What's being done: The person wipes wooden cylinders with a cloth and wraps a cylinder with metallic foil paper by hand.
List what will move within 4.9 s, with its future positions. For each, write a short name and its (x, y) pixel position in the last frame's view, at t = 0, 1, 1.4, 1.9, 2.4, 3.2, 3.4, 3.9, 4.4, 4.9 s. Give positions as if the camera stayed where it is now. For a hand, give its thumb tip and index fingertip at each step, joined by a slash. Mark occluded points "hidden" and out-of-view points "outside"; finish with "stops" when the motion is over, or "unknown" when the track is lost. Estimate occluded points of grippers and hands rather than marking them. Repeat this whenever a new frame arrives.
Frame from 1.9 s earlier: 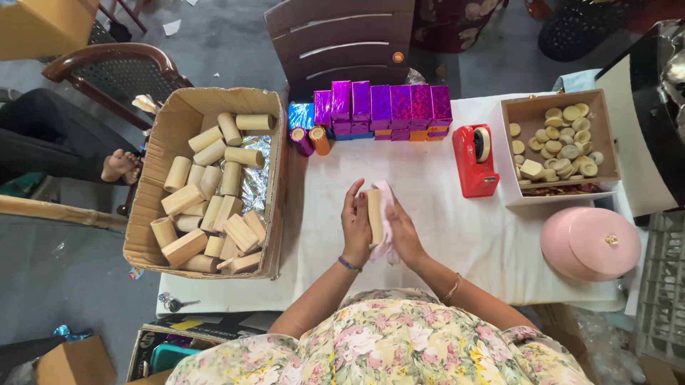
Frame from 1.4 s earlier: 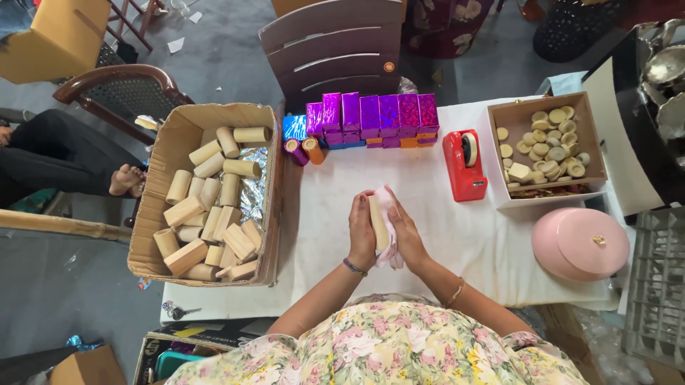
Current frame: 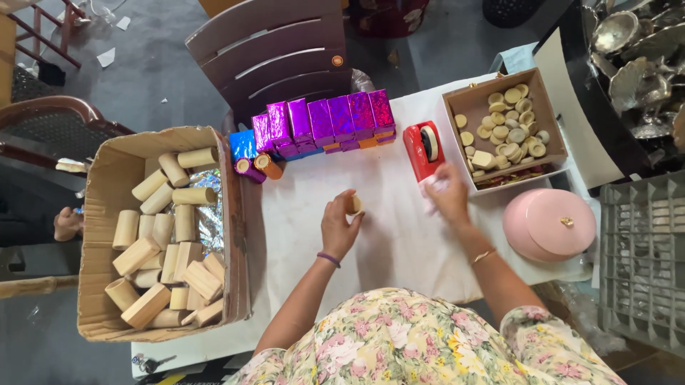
hollow wooden cylinder: (354, 204) (346, 217) stops
pale pink cloth: (436, 188) (445, 164) (395, 236) (391, 248) (388, 261) (376, 261) (379, 249) (369, 253) (377, 268) (377, 262)
round wooden cap: hidden (434, 149) (371, 238) hidden hidden (349, 255) (350, 255) (354, 257) (357, 259) (358, 270)
left hand: (362, 213)/(353, 191) (355, 216)/(351, 204) (368, 215)/(373, 206) (366, 225)/(373, 217) (358, 235)/(365, 215) (330, 235)/(336, 207) (378, 262)/(374, 227) (341, 237)/(346, 205) (334, 235)/(336, 200) (328, 228)/(337, 197)
right hand: (426, 183)/(436, 175) (438, 163)/(439, 152) (377, 250)/(379, 237) (384, 258)/(373, 249) (373, 259)/(366, 254) (369, 265)/(357, 249) (372, 254)/(367, 244) (375, 256)/(372, 245) (367, 254)/(358, 245) (371, 264)/(361, 252)

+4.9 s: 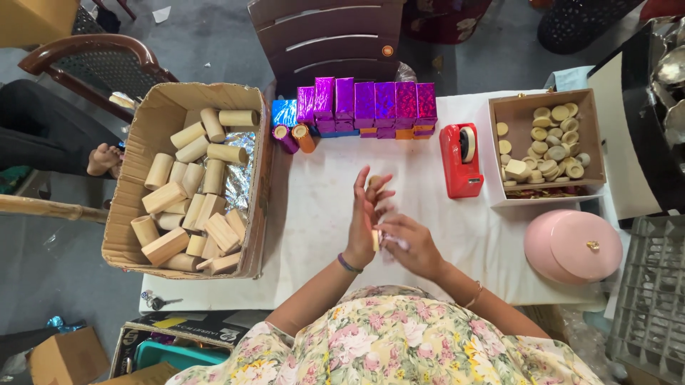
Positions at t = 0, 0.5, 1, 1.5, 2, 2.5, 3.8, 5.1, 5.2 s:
pale pink cloth: (393, 238) (402, 241) (407, 228) (404, 234) (403, 234) hidden (424, 235) (489, 217) (486, 219)
round wooden cap: (376, 240) hidden hidden hidden (381, 228) (378, 230) (366, 196) stops
left hand: (357, 191)/(369, 167) (372, 199)/(366, 174) (387, 202)/(375, 174) (379, 205)/(379, 182) (373, 209)/(378, 183) (368, 194)/(385, 182) (349, 202)/(342, 193) (338, 258)/(328, 233) (335, 259)/(323, 235)
right hand: (387, 240)/(380, 226) (391, 241)/(384, 225) (395, 231)/(392, 214) (392, 232)/(393, 223) (392, 234)/(389, 224) (386, 239)/(384, 230) (421, 243)/(422, 237) (484, 217)/(507, 196) (482, 218)/(499, 199)

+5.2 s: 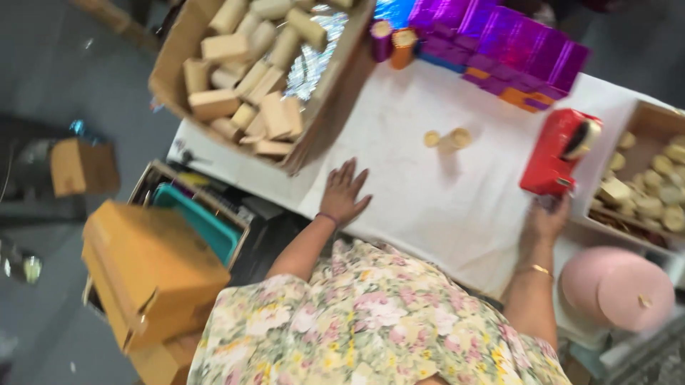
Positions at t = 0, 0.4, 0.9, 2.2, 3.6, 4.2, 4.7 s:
orange and silver foil sheet: hidden hidden (259, 220) (395, 193) (414, 186) (369, 107) (378, 141)
left hand: (369, 195)/(363, 168) (345, 202)/(338, 179) (244, 214)/(246, 208) (369, 195)/(352, 166) (395, 181)/(400, 175) (340, 130)/(340, 122) (379, 187)/(386, 172)
right hand: (536, 196)/(564, 182) (518, 213)/(520, 208) (352, 232)/(349, 225) (395, 197)/(392, 187) (447, 174)/(451, 171) (417, 169)/(421, 149) (433, 190)/(431, 182)

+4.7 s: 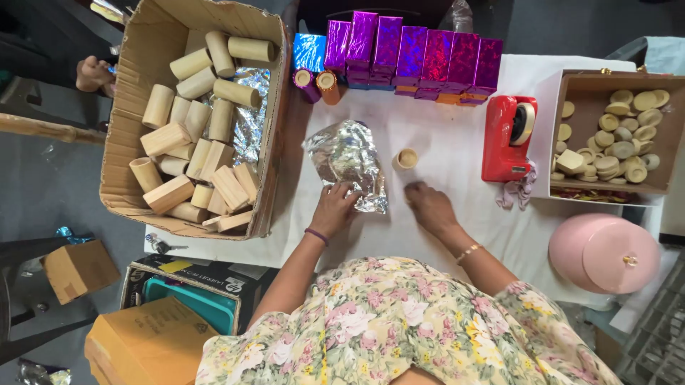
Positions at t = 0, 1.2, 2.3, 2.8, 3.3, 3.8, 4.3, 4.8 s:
hollow wooden cylinder: (406, 160) (436, 168) (385, 189) (392, 187) (390, 183) (387, 174) (388, 171) (382, 169)
orange and silver foil sheet: (347, 164) (396, 156) (397, 153) (397, 153) (397, 149) (394, 146) stops
left hand: (356, 208)/(361, 192) (401, 203)/(387, 160) (378, 208)/(363, 169) (378, 214)/(383, 182) (377, 197)/(384, 178) (375, 176)/(380, 170) (379, 174)/(378, 165) (381, 171)/(376, 162)
right hand: (411, 202)/(408, 193) (457, 176)/(438, 167) (400, 198)/(399, 177) (394, 208)/(396, 190) (397, 197)/(395, 194) (398, 182)/(395, 171) (396, 173)/(397, 164) (393, 168)/(396, 163)

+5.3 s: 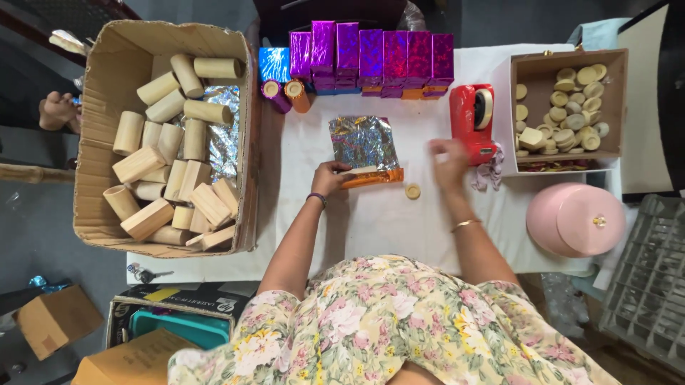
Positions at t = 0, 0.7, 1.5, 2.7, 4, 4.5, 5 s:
strip of clear tape: hidden (487, 137) (478, 175) (355, 174) hidden hidden hidden
left hand: (355, 175)/(349, 168) (356, 174)/(351, 167) (355, 173)/(350, 166) (357, 176)/(353, 170) (354, 178)/(347, 159) (349, 164)/(339, 149) (350, 182)/(345, 164)
right hand: (431, 146)/(433, 143) (489, 142)/(494, 142) (479, 166)/(485, 162) (361, 174)/(361, 171) (365, 172)/(358, 157) (363, 166)/(355, 149) (364, 172)/(356, 158)

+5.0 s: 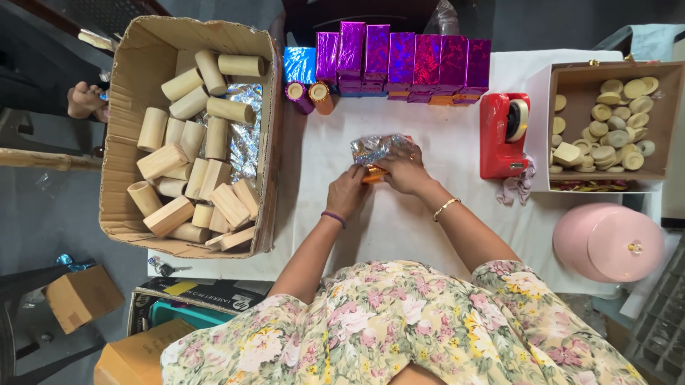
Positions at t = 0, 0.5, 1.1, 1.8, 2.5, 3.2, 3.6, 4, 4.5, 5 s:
orange and silver foil sheet: (377, 155) (375, 159) (372, 157) (371, 148) (380, 128) (412, 160) (408, 186) (406, 191) (404, 190) (403, 195)
left hand: (369, 187)/(365, 169) (367, 174)/(366, 158) (368, 169)/(362, 151) (369, 163)/(363, 137) (371, 153)/(358, 143) (404, 199)/(402, 184) (402, 206)/(395, 160) (402, 198)/(394, 175) (397, 188)/(393, 179) (399, 189)/(395, 184)
right hand: (384, 177)/(376, 162) (381, 180)/(379, 161) (383, 160)/(375, 150) (378, 157)/(377, 136) (396, 134)/(402, 118) (400, 193)/(409, 171) (405, 199)/(422, 173) (404, 203)/(418, 175) (401, 206)/(424, 184) (402, 211)/(412, 193)

